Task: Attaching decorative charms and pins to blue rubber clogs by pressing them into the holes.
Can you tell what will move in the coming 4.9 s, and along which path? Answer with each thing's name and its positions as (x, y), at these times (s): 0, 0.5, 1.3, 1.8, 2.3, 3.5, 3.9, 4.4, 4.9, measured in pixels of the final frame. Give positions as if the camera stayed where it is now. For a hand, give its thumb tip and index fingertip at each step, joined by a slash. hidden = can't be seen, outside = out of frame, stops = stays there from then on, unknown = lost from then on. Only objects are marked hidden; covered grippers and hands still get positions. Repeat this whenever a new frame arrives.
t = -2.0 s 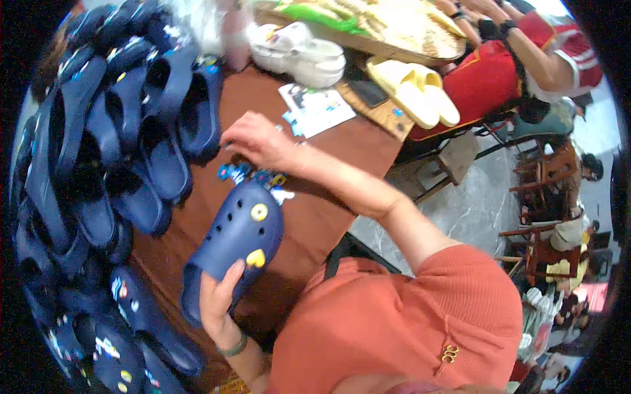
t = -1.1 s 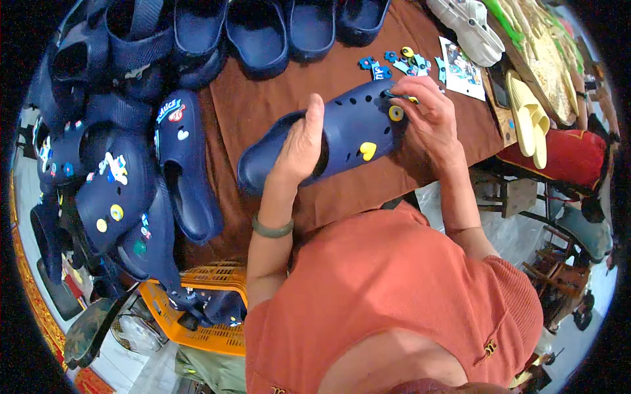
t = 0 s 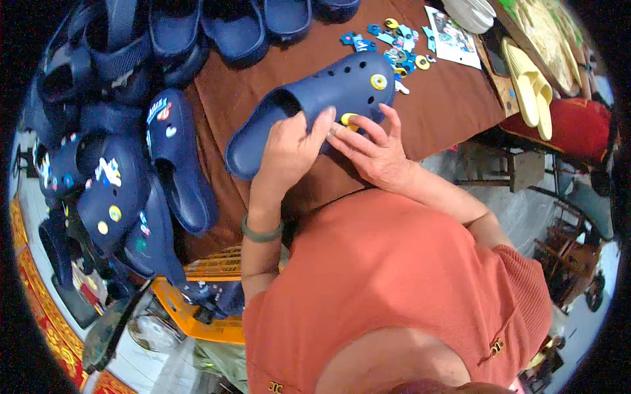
navy blue rubber clog: (314, 110) (315, 128) (302, 132) (303, 136) (308, 126) (307, 128) (305, 131) (308, 128) (314, 127)
small round blue and white charm: (331, 128) hidden hidden hidden hidden (322, 154) (321, 152) hidden hidden
yellow ring charm: (379, 82) (370, 112) (374, 110) (377, 112) (373, 106) (375, 107) (373, 108) (371, 111) (367, 111)
yellow ring charm: hidden (398, 73) (358, 82) (369, 92) (368, 83) (360, 94) (359, 95) (360, 92) (350, 96)
left hand: (331, 125)/(321, 122) (319, 153)/(312, 153) (327, 159)/(306, 155) (333, 162)/(323, 151) (329, 155)/(314, 148) (331, 157)/(319, 148) (326, 156)/(302, 162) (326, 156)/(315, 146) (321, 157)/(314, 150)
right hand: (351, 150)/(333, 134) (406, 73)/(407, 65) (364, 86)/(364, 73) (376, 103)/(380, 93) (373, 93)/(370, 73) (359, 89)/(354, 76) (352, 90)/(348, 76) (364, 104)/(358, 86) (422, 67)/(423, 62)

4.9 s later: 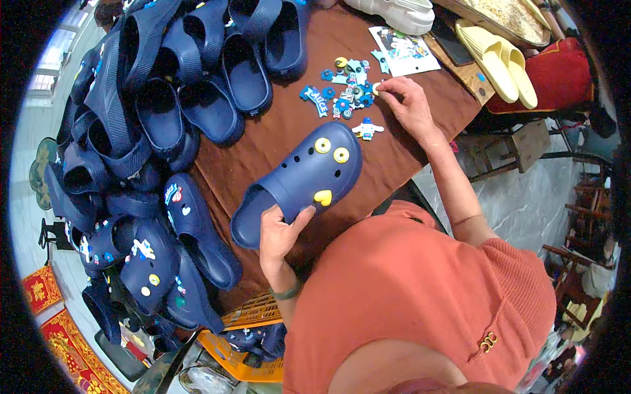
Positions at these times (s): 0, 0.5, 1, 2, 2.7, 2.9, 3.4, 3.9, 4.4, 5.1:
blue flower charm: hidden (368, 98) (302, 152) hidden (287, 162) (285, 161) (285, 160) (286, 161) (288, 160) (295, 159)
right hand: (382, 93)/(381, 87) (371, 102)/(372, 93) (310, 153)/(305, 143) (300, 173)/(280, 164) (365, 109)/(362, 100) (366, 109)/(359, 100) (365, 109)/(360, 102) (356, 115)/(344, 107) (354, 113)/(350, 104) (356, 100)/(353, 95)

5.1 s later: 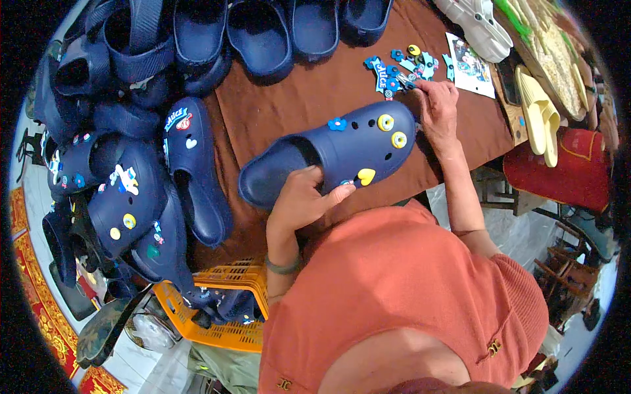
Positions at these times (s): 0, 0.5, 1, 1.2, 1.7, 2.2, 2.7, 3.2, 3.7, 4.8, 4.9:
yellow ring charm: (385, 122) (384, 121) (385, 121) (386, 120) (384, 118) (383, 115) (382, 115) (380, 115) (381, 115) (396, 107) (397, 108)
small grey and white charm: hidden (412, 94) (430, 88) (425, 93) (378, 118) (375, 104) (353, 108) (366, 94) (366, 94) (377, 91) (377, 92)
right hand: (415, 91)/(415, 85) (415, 97)/(416, 88) (434, 87)/(422, 80) (427, 94)/(418, 85) (383, 124)/(380, 112) (378, 106)/(378, 97) (353, 113)/(357, 100) (366, 100)/(369, 88) (367, 99)/(368, 88) (379, 85)/(376, 86) (379, 86)/(375, 87)

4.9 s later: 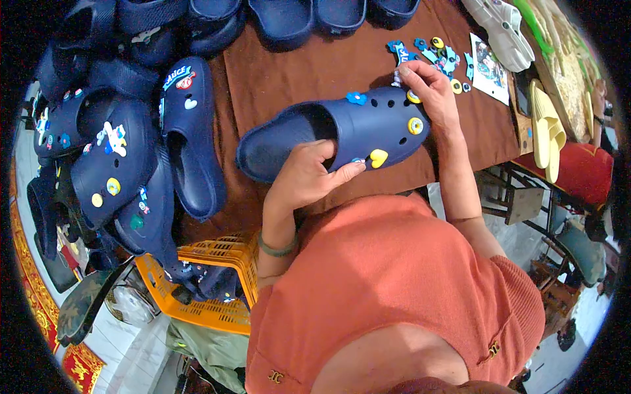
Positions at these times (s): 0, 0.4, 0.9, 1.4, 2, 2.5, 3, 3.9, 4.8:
navy blue rubber clog: (337, 134) (337, 134) (337, 134) (337, 134) (337, 132) (337, 132) (340, 129) (340, 127) (347, 123)
small round blue and white charm: (358, 161) (359, 163) (359, 162) (359, 162) (358, 160) (356, 159) (350, 160) (322, 168) hidden
yellow ring charm: (415, 125) (416, 126) (414, 127) (416, 127) (416, 126) (415, 125) (416, 125) (389, 127) (422, 120)
yellow ring charm: (414, 97) (416, 96) hidden hidden hidden hidden hidden (428, 93) (428, 93)
blue flower charm: (356, 98) (357, 99) (357, 99) (358, 99) (356, 97) (354, 96) (348, 96) (316, 102) (336, 93)
small grey and white charm: (397, 77) (401, 81) (389, 95) (405, 82) (407, 96) (402, 99) (404, 96) (415, 111) hidden
left hand: (362, 167)/(348, 158) (360, 171)/(337, 166) (359, 169)/(339, 161) (361, 171)/(342, 160) (354, 168)/(347, 152) (352, 165)/(346, 153) (350, 164)/(332, 158) (323, 171)/(319, 160) (348, 156)/(342, 147)
right hand: (401, 70)/(396, 71) (404, 74)/(402, 75) (392, 101)/(393, 91) (409, 74)/(406, 74) (410, 91)/(410, 90) (400, 97)/(398, 93) (411, 90)/(408, 91) (417, 121)/(418, 105) (398, 121)/(409, 111)

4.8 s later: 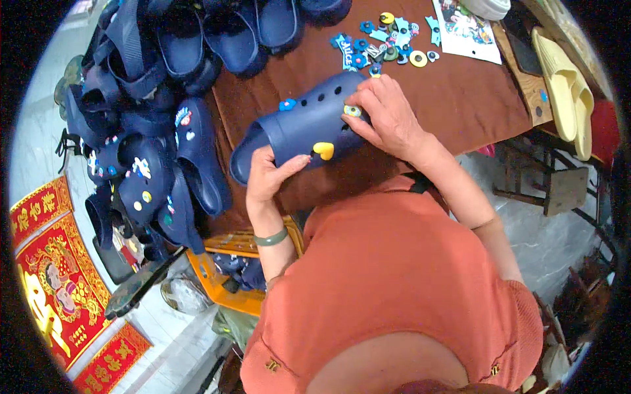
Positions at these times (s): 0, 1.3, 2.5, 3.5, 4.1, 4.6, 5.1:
navy blue rubber clog: (304, 128) (304, 139) stops
yellow ring charm: (352, 111) hidden hidden (403, 77) stops
blue flower charm: (287, 104) (279, 122) (289, 120) stops
white and blue cartoon character charm: hidden (389, 95) (359, 89) hidden (347, 89) stops
left hand: (307, 157)/(305, 150) (307, 169)/(307, 160) (314, 171)/(315, 157) stops
right hand: (349, 116)/(353, 104) (388, 102)/(394, 86) (363, 87)/(358, 78) (335, 132)/(320, 121) (353, 104)/(350, 81) (350, 108)/(343, 84) (348, 107)/(344, 81)

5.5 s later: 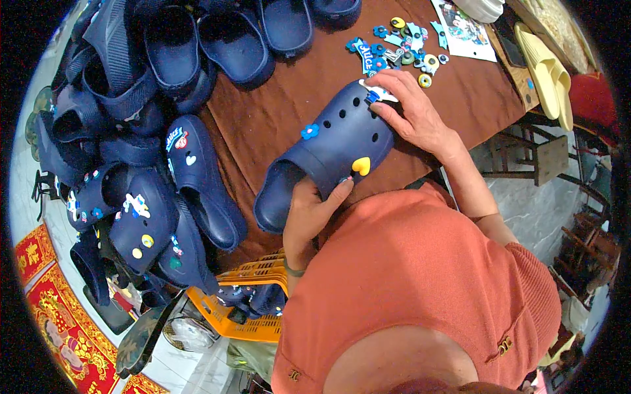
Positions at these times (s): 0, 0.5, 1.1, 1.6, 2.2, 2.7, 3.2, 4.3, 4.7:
white and blue cartoon character charm: (377, 94) (381, 91) (366, 125) (383, 106) (373, 112) (368, 101) (378, 106) (379, 108) (399, 92)
right hand: (376, 108)/(371, 82) (382, 100)/(376, 81) (378, 131)/(366, 116) (386, 116)/(385, 97) (378, 127)/(375, 103) (372, 111)/(368, 91) (381, 117)/(381, 95) (380, 118)/(368, 91) (397, 109)/(392, 84)

